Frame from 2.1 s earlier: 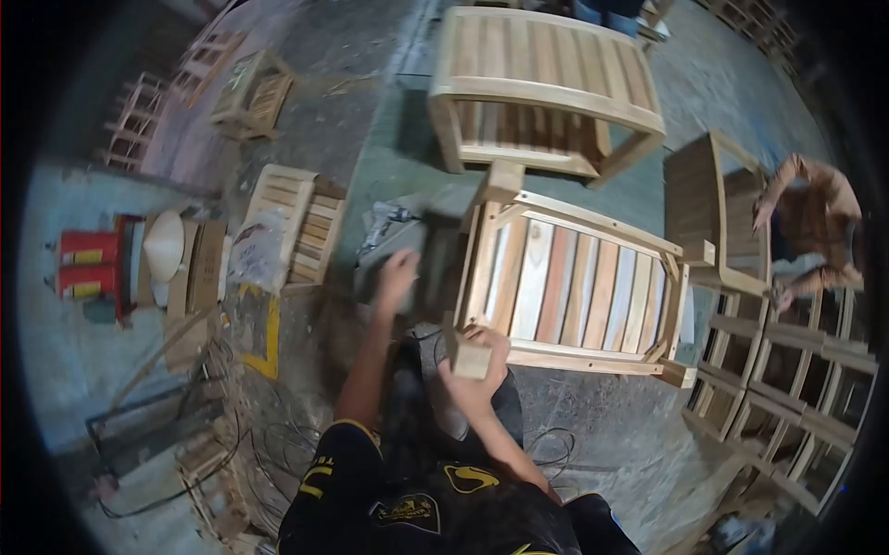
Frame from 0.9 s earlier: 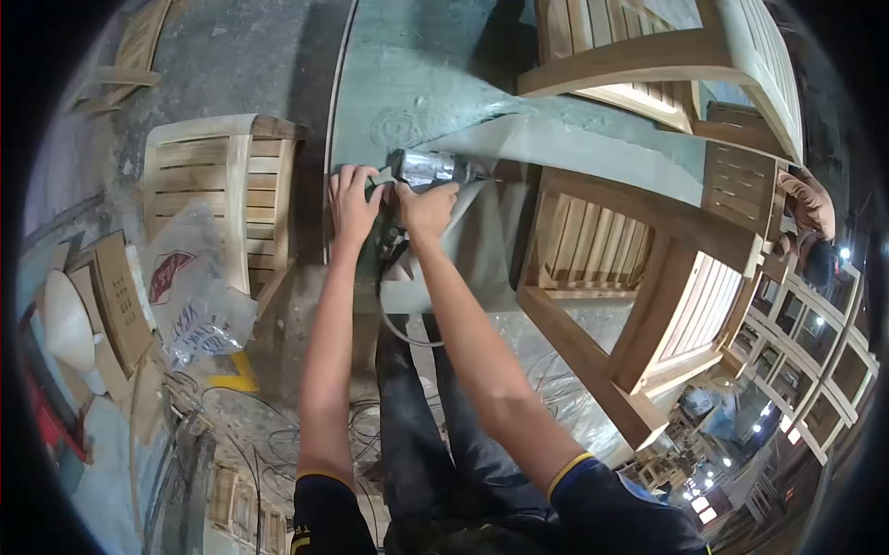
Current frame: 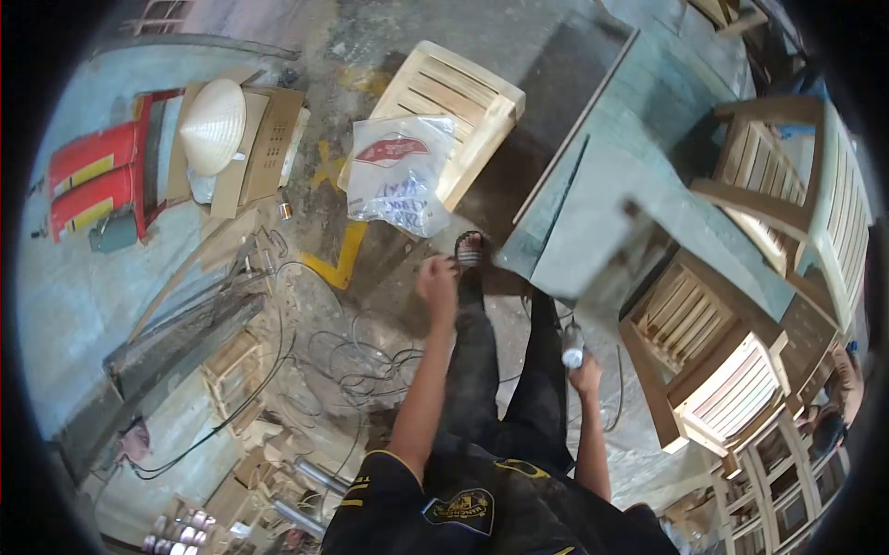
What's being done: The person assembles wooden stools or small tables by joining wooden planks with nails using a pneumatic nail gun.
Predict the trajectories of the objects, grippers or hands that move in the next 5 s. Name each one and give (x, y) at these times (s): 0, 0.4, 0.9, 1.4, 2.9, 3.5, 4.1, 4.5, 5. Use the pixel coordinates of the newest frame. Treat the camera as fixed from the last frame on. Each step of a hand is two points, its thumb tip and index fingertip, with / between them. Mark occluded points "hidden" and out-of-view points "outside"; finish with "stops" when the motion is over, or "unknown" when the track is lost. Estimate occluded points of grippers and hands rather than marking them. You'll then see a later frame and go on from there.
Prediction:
silver pneumatic gun: (572, 347) (556, 385) (520, 347) (504, 337) (501, 343) (487, 340) (511, 342) (544, 380) (615, 414)
left hand: (443, 258)/(445, 258) (402, 187)/(397, 181) (392, 179)/(388, 169) (378, 172)/(384, 169) (368, 164)/(370, 165) (375, 156)/(378, 156) (369, 232)/(373, 232) (450, 331)/(458, 338) (599, 368)/(597, 379)
right hand: (571, 364)/(578, 349) (536, 399)/(541, 395) (508, 371)/(519, 369) (493, 361)/(499, 354) (490, 364)/(502, 357) (478, 361)/(489, 353) (501, 366)/(510, 360) (531, 397)/(537, 391) (603, 430)/(609, 426)

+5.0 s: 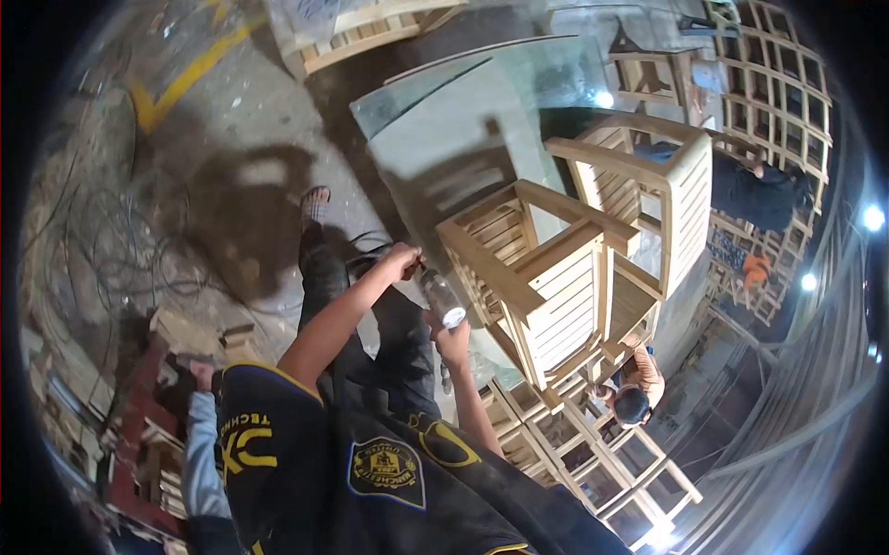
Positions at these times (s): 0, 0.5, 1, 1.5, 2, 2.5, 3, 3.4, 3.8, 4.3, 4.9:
silver pneumatic gun: (443, 300) (472, 289) (475, 278) (478, 281) (486, 324) (491, 320) (487, 304) (490, 332) (493, 355) (499, 357) (503, 359)
left hand: (423, 250)/(421, 260) (454, 252)/(459, 258) (454, 254)/(458, 258) (449, 279)/(453, 283) (469, 285)/(469, 296) (476, 287)/(481, 293) (455, 300)/(454, 306) (463, 303)/(461, 314) (478, 308)/(473, 311) (489, 321)/(488, 327) (488, 316)/(490, 321)
right hand: (429, 315)/(435, 314) (470, 306)/(469, 303) (465, 287)/(469, 286) (466, 289)/(468, 284) (483, 343)/(481, 333) (485, 338)/(487, 331) (485, 318)/(488, 323) (485, 348)/(484, 343) (489, 371)/(487, 363) (493, 374)/(493, 367) (496, 369)/(494, 366)

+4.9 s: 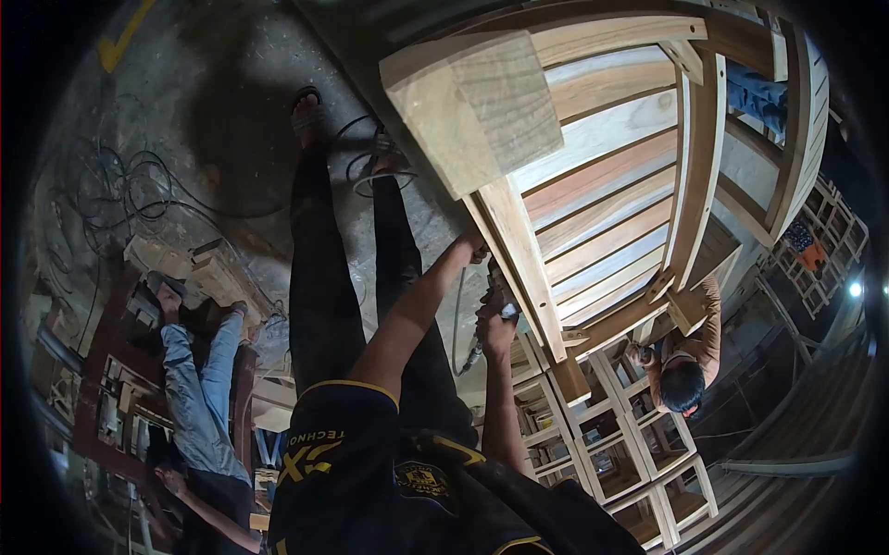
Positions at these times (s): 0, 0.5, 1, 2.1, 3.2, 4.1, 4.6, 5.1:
silver pneumatic gun: (501, 294) (494, 296) hidden (502, 316) (633, 303) (321, 185) (380, 140) (378, 158)
left hand: (489, 220)/(494, 229) (490, 224)/(493, 228) (438, 252)/(443, 240) (719, 189)/(732, 158) (584, 223)/(545, 197) (464, 2)/(442, 11) (426, 118)/(407, 110) (416, 131)/(401, 132)
right hand: (486, 309)/(485, 304) (486, 292)/(483, 294) (499, 266)/(494, 265) (495, 329)/(494, 318) (619, 319)/(613, 318) (271, 198)/(277, 198) (328, 132)/(339, 147) (343, 140)/(349, 141)

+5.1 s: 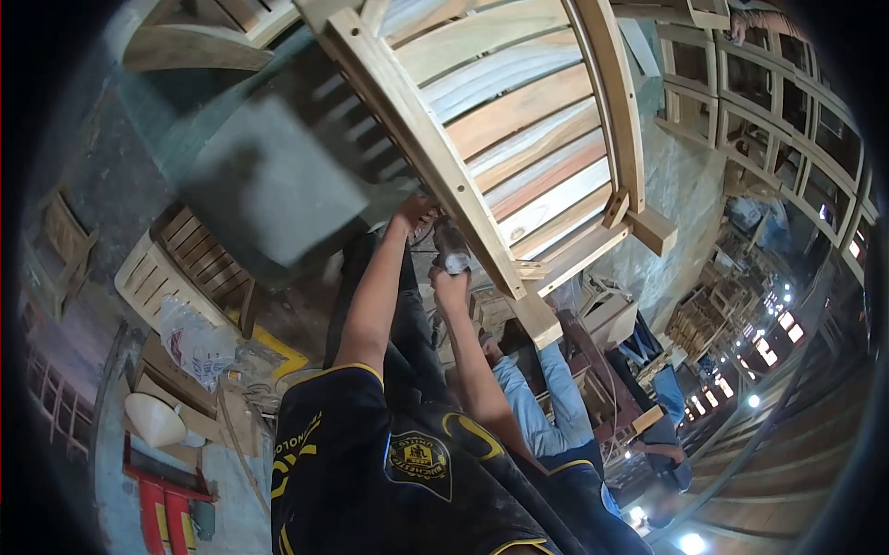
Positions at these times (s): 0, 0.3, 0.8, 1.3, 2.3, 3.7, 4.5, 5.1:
silver pneumatic gun: (451, 247) (453, 241) (438, 239) (425, 193) (419, 158) (360, 96) (355, 65) (286, 176)
left hand: (439, 195)/(437, 206) (439, 193)/(448, 191) (397, 191)/(404, 198) (396, 160)/(401, 172) (401, 134)/(410, 134) (350, 62)/(351, 73) (332, 196)/(339, 200) (344, 353)/(347, 350)
right hand: (434, 269)/(436, 263) (436, 251)/(441, 244) (427, 229)/(434, 229) (411, 230)/(414, 214) (419, 184)/(432, 171) (360, 130)/(362, 118) (356, 99)/(359, 98) (288, 198)/(293, 190)

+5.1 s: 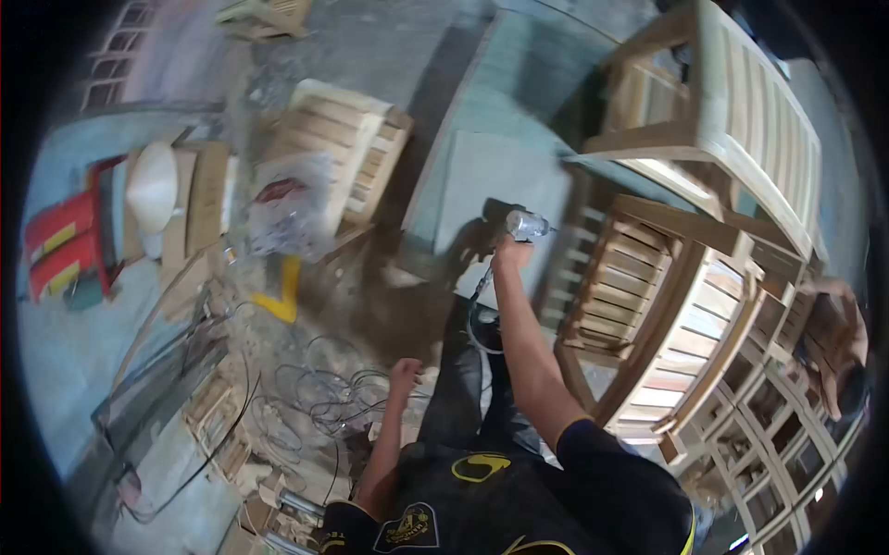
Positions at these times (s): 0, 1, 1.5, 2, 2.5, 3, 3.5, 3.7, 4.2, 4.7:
slatted wooden side table: (660, 319) (672, 369) (694, 424) (696, 422) (697, 326) (660, 336) (684, 363) (692, 363) (700, 358) (696, 384)
silver pneumatic gun: (525, 226) (487, 212) (487, 212) (487, 212) hidden hidden hidden hidden hidden hidden
left hand: (411, 365)/(414, 366) (464, 400)/(449, 395) (578, 378)/(584, 394) (564, 422)/(577, 422) (622, 412)/(615, 383) (654, 366)/(641, 345) (707, 348)/(685, 328) (719, 336)/(696, 318) (755, 270)/(729, 250) (740, 263)/(712, 258)
right hand: (506, 237)/(512, 237) (702, 291)/(700, 277) (701, 541)/(720, 535) (739, 516)/(761, 509) (706, 413)/(718, 413) (673, 413)/(672, 410) (733, 428)/(711, 426) (739, 431)/(716, 426) (744, 429)/(726, 428) (732, 471)/(710, 467)

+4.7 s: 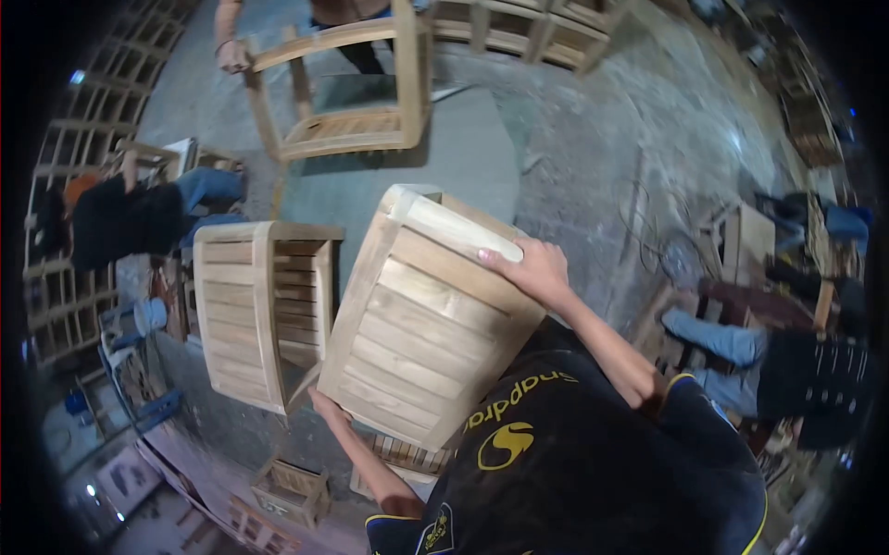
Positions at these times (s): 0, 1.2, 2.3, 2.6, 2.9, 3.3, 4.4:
slatted wooden side table: (424, 322) (463, 286) (440, 307) (420, 311) (418, 316) (416, 316) (487, 291)
left hand: (312, 388)/(327, 379) (326, 305)/(338, 309) (329, 374)/(340, 366) (336, 395)/(347, 385) (328, 384)/(330, 392) (329, 391)/(339, 390) (369, 330)/(384, 332)
right hand: (485, 265)/(512, 263) (562, 209)/(561, 227) (510, 222)/(525, 225) (447, 214)/(474, 207) (457, 212)/(480, 205) (454, 210)/(477, 200) (589, 201)/(585, 213)

